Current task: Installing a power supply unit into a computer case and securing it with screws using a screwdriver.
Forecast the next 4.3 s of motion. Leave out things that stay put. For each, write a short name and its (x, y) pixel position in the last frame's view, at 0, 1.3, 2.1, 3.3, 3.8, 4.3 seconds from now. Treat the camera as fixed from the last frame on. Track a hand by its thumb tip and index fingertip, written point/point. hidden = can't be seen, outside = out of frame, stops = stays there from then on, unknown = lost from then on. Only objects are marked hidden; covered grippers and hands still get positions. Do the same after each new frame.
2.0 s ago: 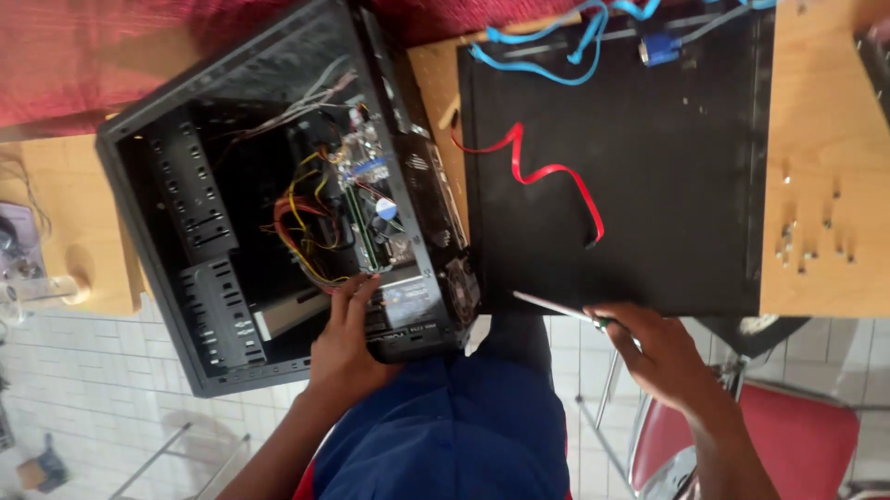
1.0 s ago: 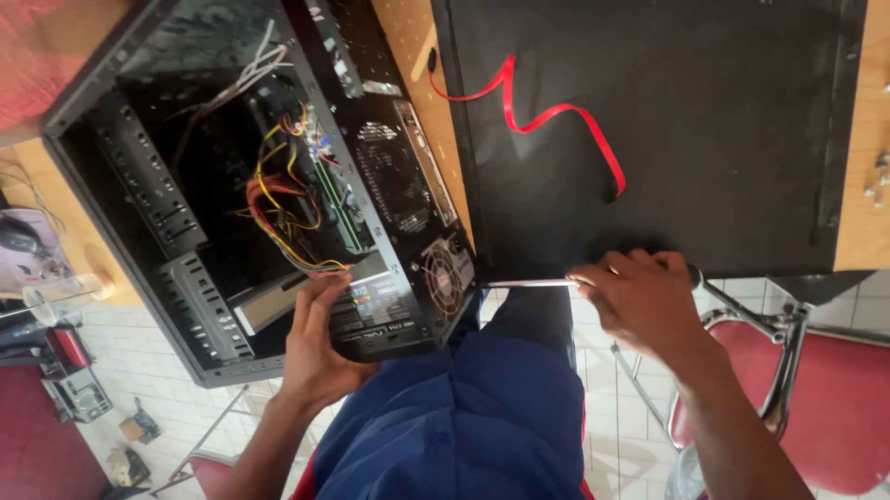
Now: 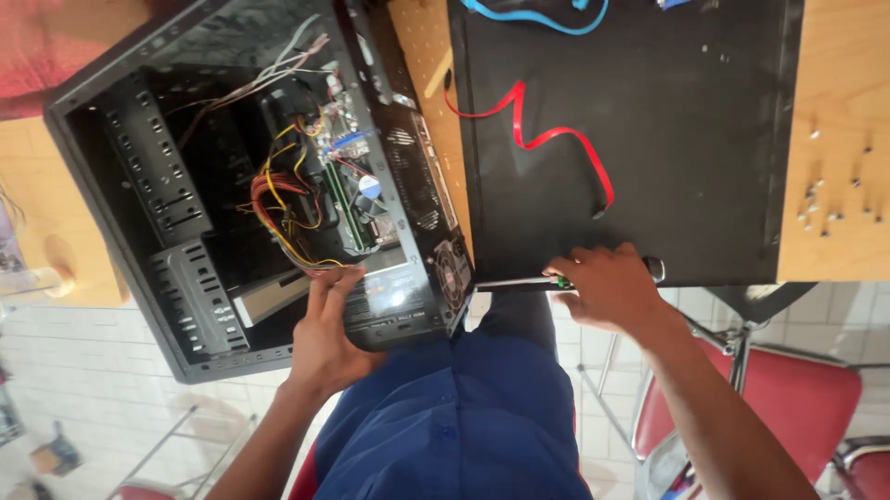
right hand: (565, 292)/(558, 273) (558, 271)/(552, 263) (558, 295)/(548, 250) (564, 282)/(553, 251) (557, 272)/(572, 280) (564, 293)/(562, 251)

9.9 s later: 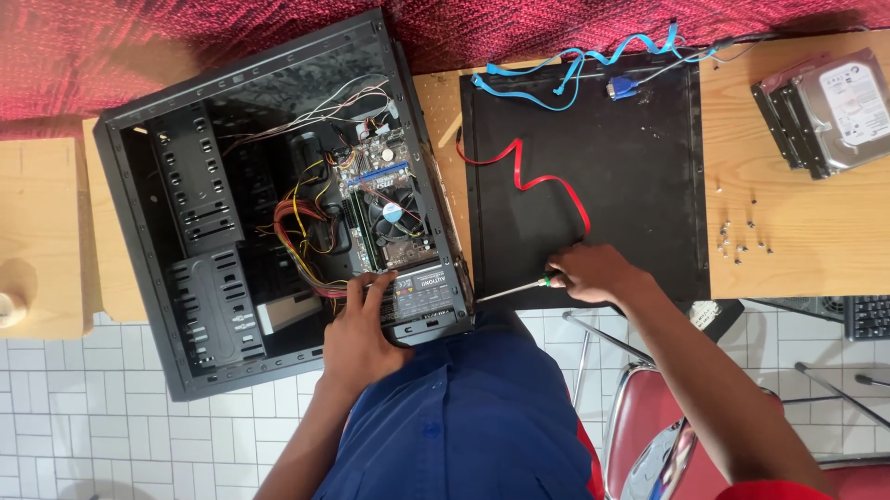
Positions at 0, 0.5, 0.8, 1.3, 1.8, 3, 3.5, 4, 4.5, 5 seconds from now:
screwdriver with green and black handle: (545, 282) (544, 284) (545, 283) (545, 279) (546, 281) (541, 273) (546, 282) (597, 283) (747, 239) (744, 229)
left hand: (406, 351)/(395, 277) (408, 350)/(395, 276) (406, 350)/(395, 277) (407, 351)/(394, 276) (407, 353)/(394, 278) (406, 351)/(394, 275) (408, 351)/(391, 278) (401, 310)/(388, 263) (384, 297)/(379, 280) (391, 299)/(384, 275)
right hand: (554, 283)/(553, 275) (565, 295)/(566, 283) (562, 292)/(559, 272) (549, 294)/(557, 270) (556, 296)/(560, 283) (546, 295)/(545, 268) (541, 285)/(558, 290) (607, 295)/(610, 278) (729, 247)/(733, 248) (734, 231)/(740, 241)

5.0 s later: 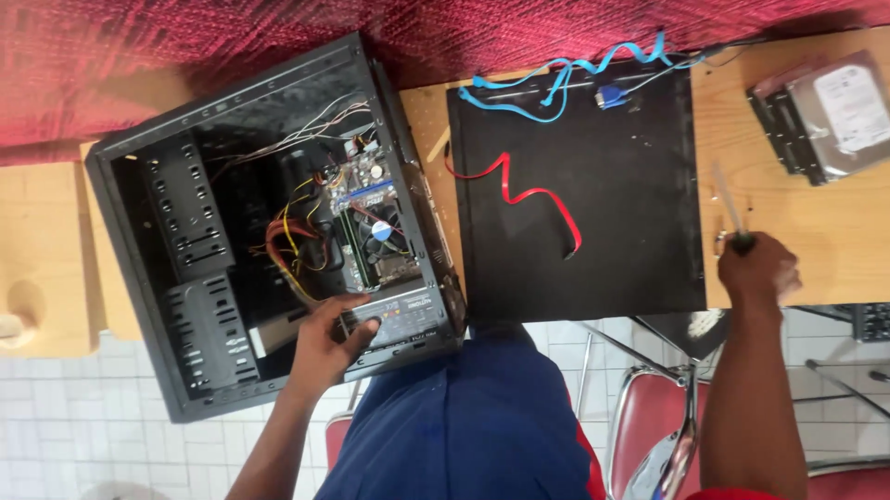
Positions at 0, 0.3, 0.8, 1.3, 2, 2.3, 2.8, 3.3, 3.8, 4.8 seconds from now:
screwdriver with green and black handle: (740, 236) (701, 261) (505, 341) (517, 356) (500, 367) (500, 364) (498, 341) (553, 267) (536, 256) (527, 258)
small silver screw: hidden hidden (461, 351) (370, 366) (372, 355) (387, 356) (457, 299) (472, 267) (468, 261) (456, 267)
left hand: (375, 324)/(370, 298) (381, 322)/(373, 302) (456, 353)/(462, 347) (374, 373)/(366, 357) (359, 367)/(360, 348) (368, 370)/(380, 351) (398, 343)/(399, 306) (423, 387)/(372, 290) (414, 364)/(387, 290) (410, 370)/(394, 293)
right hand: (730, 238)/(736, 248) (663, 260)/(664, 268) (467, 351)/(471, 314) (523, 378)/(518, 337) (515, 366)/(495, 344) (507, 390)/(505, 353) (513, 359)/(498, 330) (569, 268)/(546, 263) (561, 267)/(534, 253) (531, 270)/(523, 253)

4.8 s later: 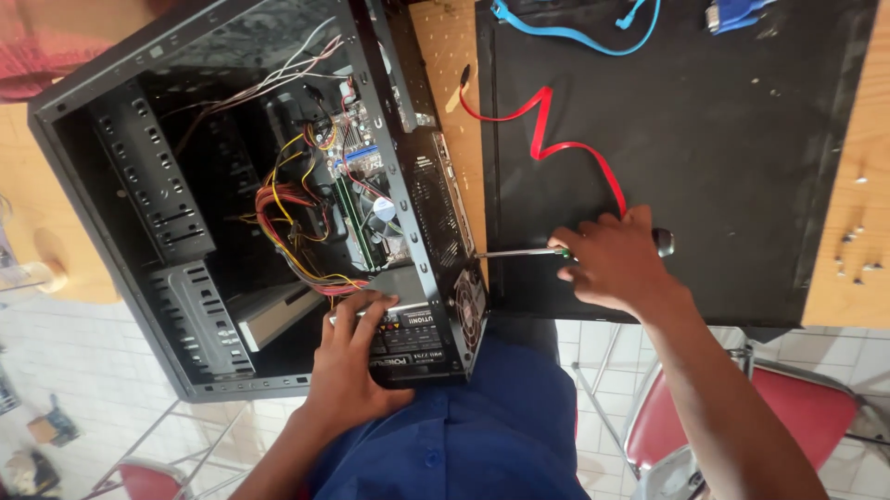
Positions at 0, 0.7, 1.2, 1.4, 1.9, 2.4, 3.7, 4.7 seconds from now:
screwdriver with green and black handle: (565, 251) (567, 236) (562, 232) (559, 232) (558, 236) (558, 227) (552, 238) (560, 235)
left hand: (411, 393)/(395, 301) (413, 394)/(388, 300) (410, 392)/(380, 300) (410, 391)/(382, 299) (415, 380)/(383, 288) (408, 384)/(384, 292) (411, 395)/(376, 296) (409, 398)/(376, 301)
right hand: (569, 267)/(561, 244) (583, 247)/(561, 237) (570, 248)/(568, 220) (565, 247)/(561, 225) (565, 261)/(558, 218) (564, 244)/(569, 215) (548, 249)/(564, 234) (557, 265)/(564, 222)

